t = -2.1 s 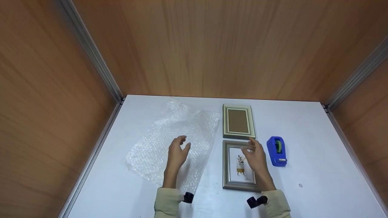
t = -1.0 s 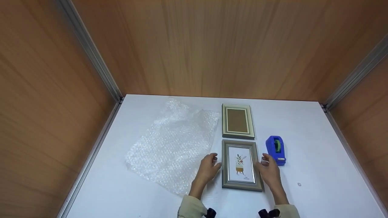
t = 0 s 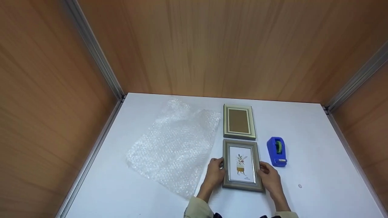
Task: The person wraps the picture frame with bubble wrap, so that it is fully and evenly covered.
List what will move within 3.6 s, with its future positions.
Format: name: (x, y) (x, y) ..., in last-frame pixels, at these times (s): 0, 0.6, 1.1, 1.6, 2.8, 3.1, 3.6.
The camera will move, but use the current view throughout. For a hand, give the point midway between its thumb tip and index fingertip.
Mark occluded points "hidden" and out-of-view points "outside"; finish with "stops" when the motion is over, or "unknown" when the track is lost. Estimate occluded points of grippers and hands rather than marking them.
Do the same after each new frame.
grey picture frame with plant print: (242, 165) (241, 158) (231, 149) (215, 140) (184, 140) (182, 140) (180, 139)
left hand: (222, 162) (220, 157) (210, 149) (194, 142) (165, 144) (164, 145) (162, 145)
right hand: (257, 166) (256, 160) (246, 151) (230, 142) (198, 138) (196, 138) (194, 137)

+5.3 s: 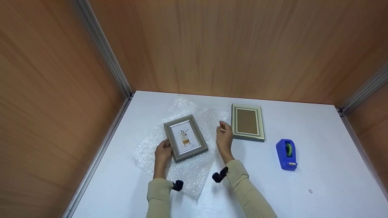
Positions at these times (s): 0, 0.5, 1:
right hand: (215, 125) (223, 125) (220, 126)

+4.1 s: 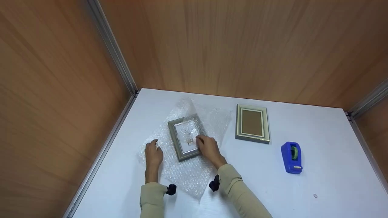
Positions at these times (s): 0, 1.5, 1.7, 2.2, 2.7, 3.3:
left hand: (154, 144) (140, 148) (145, 148) (150, 148) (161, 139) (181, 134)

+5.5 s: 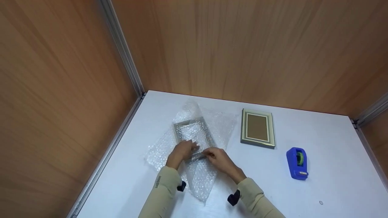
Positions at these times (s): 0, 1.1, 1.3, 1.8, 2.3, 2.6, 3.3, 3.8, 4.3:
left hand: (194, 148) (193, 150) (193, 149) (191, 148) (193, 146) (191, 143) (187, 133) (185, 127) (184, 121)
right hand: (202, 155) (207, 172) (206, 171) (205, 164) (201, 151) (198, 145) (197, 142) stops

